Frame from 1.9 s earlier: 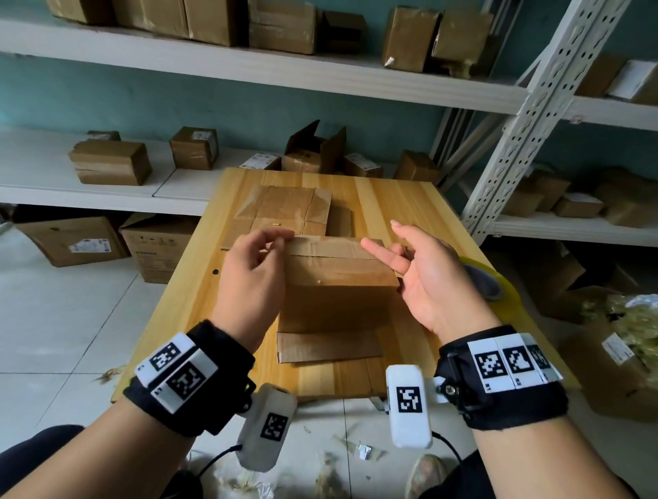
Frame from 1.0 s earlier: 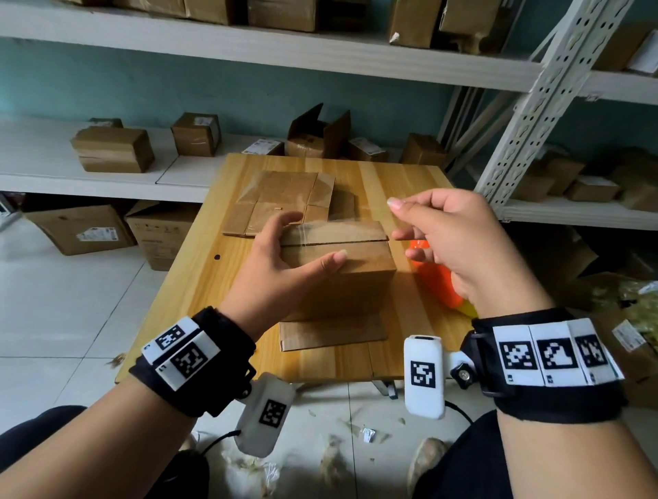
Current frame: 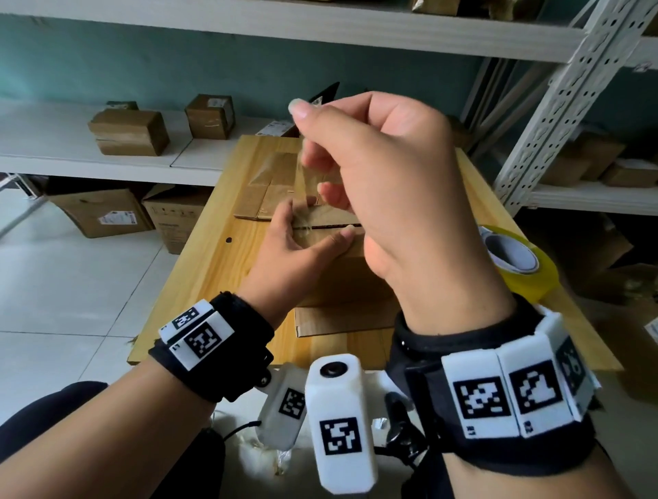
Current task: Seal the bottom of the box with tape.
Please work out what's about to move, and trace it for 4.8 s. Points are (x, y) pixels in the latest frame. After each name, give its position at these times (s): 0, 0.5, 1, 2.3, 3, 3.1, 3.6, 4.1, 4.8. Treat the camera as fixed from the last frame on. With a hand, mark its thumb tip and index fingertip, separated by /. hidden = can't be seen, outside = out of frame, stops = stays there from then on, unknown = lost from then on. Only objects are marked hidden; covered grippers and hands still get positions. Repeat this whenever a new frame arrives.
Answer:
small brown cardboard box: (342, 268) (355, 260) (354, 262) (355, 262) (362, 229) (367, 223) (378, 209) (397, 246) (371, 261)
clear tape strip: (305, 180) (357, 193) (358, 213) (357, 224) (362, 189) (367, 186) (376, 177) (392, 203) (369, 214)
left hand: (351, 235)/(324, 205) (366, 237)/(322, 198) (352, 232)/(315, 191) (360, 241)/(319, 192) (336, 198)/(312, 200) (316, 185)/(312, 193) (300, 179)/(318, 196) (327, 188)/(332, 207) (318, 196)/(307, 218)
right hand: (311, 120)/(315, 148) (422, 150)/(424, 164) (418, 191)/(424, 201) (409, 229)/(405, 236) (432, 206)/(417, 216) (441, 203)/(425, 216) (455, 180)/(440, 163) (470, 173)/(451, 179) (427, 207)/(414, 188)

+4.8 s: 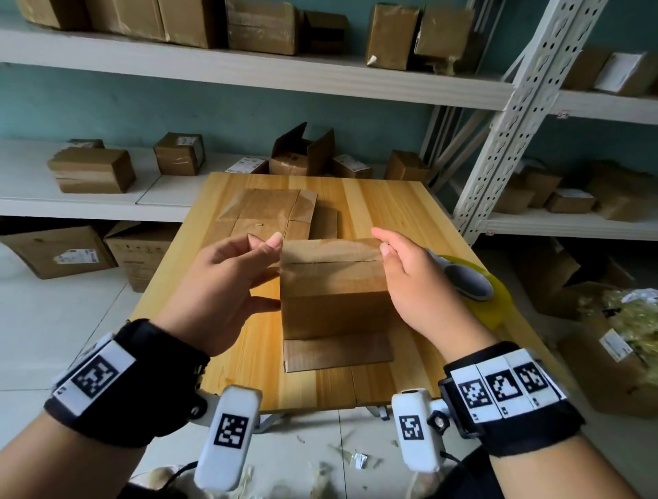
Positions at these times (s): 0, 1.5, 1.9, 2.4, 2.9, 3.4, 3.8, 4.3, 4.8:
small brown cardboard box: (337, 296) (327, 299) (325, 302) (319, 301) (314, 302) (312, 305) (312, 305) (307, 312) (325, 312)
clear tape strip: (331, 252) (315, 256) (310, 257) (306, 254) (299, 255) (295, 256) (293, 257) (297, 258) (312, 266)
left hand: (280, 238)/(270, 260) (268, 227)/(281, 251) (269, 229)/(281, 253) (269, 234)/(277, 256) (270, 225)/(276, 247) (263, 242)/(270, 257) (261, 250)/(270, 270) (264, 251)/(278, 274) (264, 264)/(282, 280)
right hand: (386, 243)/(374, 224) (352, 243)/(365, 234) (336, 246)/(367, 242) (344, 261)/(342, 243) (325, 249)/(331, 222) (319, 244)/(334, 221) (312, 246)/(319, 246) (273, 251)/(324, 245) (338, 261)/(340, 226)

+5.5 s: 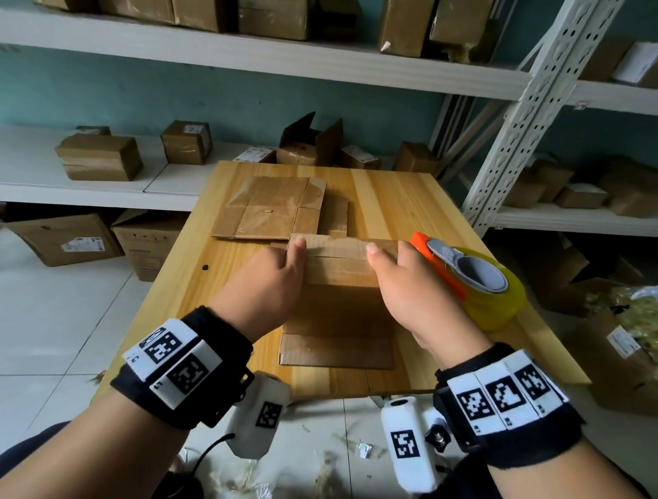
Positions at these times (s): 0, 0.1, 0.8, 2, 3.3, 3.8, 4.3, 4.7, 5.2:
small brown cardboard box: (339, 293) (340, 290) (353, 286) (341, 213) (347, 222) (348, 223) (342, 227) (341, 229) (345, 258)
clear tape strip: (337, 249) (337, 248) (352, 241) hidden hidden hidden hidden hidden hidden
left hand: (303, 233)/(289, 285) (297, 231)/(282, 279) (314, 226)/(289, 285) (282, 212)/(283, 206) (288, 213)/(279, 183) (277, 198)/(280, 181) (281, 196)/(286, 194) (324, 222)/(304, 187) (316, 209)/(332, 224)
right hand: (373, 241)/(390, 243) (383, 242)/(385, 257) (400, 229)/(405, 282) (399, 211)/(399, 211) (416, 207)/(410, 188) (416, 201)/(388, 199) (426, 203)/(396, 190) (340, 240)/(324, 271) (373, 223)/(360, 227)

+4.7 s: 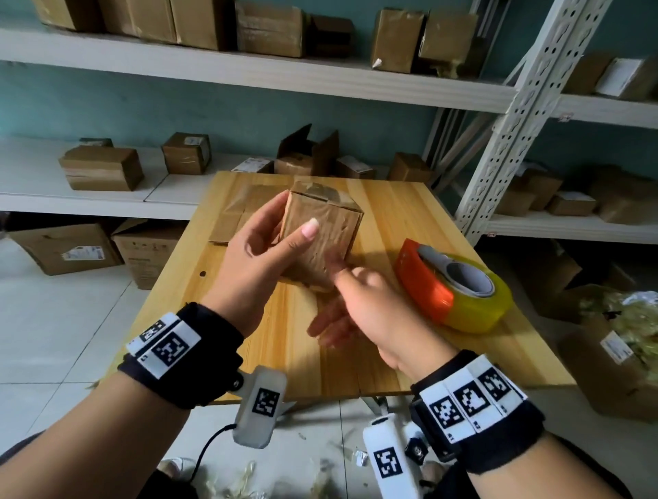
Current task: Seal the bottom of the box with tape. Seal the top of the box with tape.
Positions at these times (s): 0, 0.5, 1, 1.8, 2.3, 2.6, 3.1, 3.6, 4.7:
small brown cardboard box: (321, 233) (325, 259) (313, 261) (320, 260) (321, 249) stops
orange tape dispenser with roll: (454, 286) (454, 286) (454, 286) (454, 286) (454, 286) (454, 286) (446, 289) (470, 304) (452, 326)
left hand: (313, 229)/(296, 196) (306, 216)/(323, 231) (294, 244)/(285, 217) (328, 232)/(319, 217) (311, 209)/(313, 216) (375, 250)/(387, 261) (383, 275)/(387, 286) (367, 233)/(379, 260) (385, 269)/(384, 286)
right hand: (329, 245)/(316, 276) (359, 230)/(350, 233) (323, 247)/(334, 253) (325, 255)/(339, 217) (349, 232)/(386, 203) (406, 216)/(393, 239) (411, 291)/(441, 264) (424, 247)/(435, 268) (417, 295)/(420, 272)

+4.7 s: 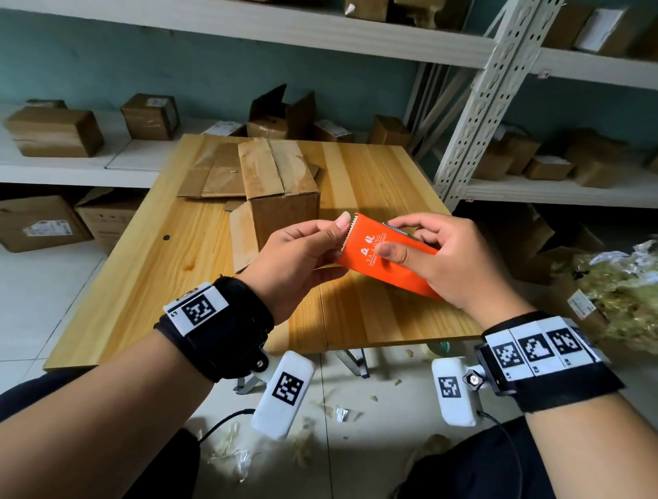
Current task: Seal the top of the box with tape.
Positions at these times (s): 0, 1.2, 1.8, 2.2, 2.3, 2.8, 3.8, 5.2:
orange tape dispenser with roll: (399, 257) (402, 268) (408, 271) (437, 277) (433, 278) (397, 253) (390, 242) (354, 255)
clear tape strip: hidden hidden hidden (327, 231) (324, 230) (360, 260) (372, 255) (278, 198)
left hand: (350, 220)/(350, 240) (353, 233)/(358, 243) (344, 233)/(351, 238) (270, 196)/(275, 193) (266, 196)/(273, 195) (359, 269)/(361, 264) (370, 251)/(368, 262) (215, 189)/(226, 182)
right hand: (382, 247)/(388, 226) (398, 258)/(400, 234) (396, 267)/(407, 248) (425, 270)/(437, 245) (419, 269)/(430, 244) (372, 240)/(405, 219) (359, 231)/(379, 217) (329, 203)/(339, 196)

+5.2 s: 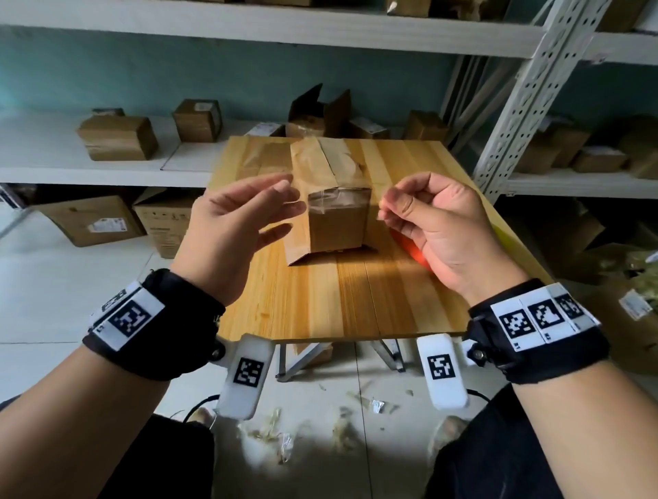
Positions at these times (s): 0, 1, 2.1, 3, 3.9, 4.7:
clear tape strip: (339, 196) (327, 182) (333, 185) (335, 197) (338, 214) (332, 216)
left hand: (285, 188)/(291, 181) (280, 171)/(280, 173) (293, 181)/(291, 191) (293, 193)/(295, 193) (307, 213)/(308, 215) (295, 218)/(296, 209)
right hand: (388, 199)/(396, 192) (375, 187)/(380, 187) (383, 171)/(401, 154) (379, 185)/(381, 176) (374, 209)/(377, 206) (363, 218)/(367, 226)

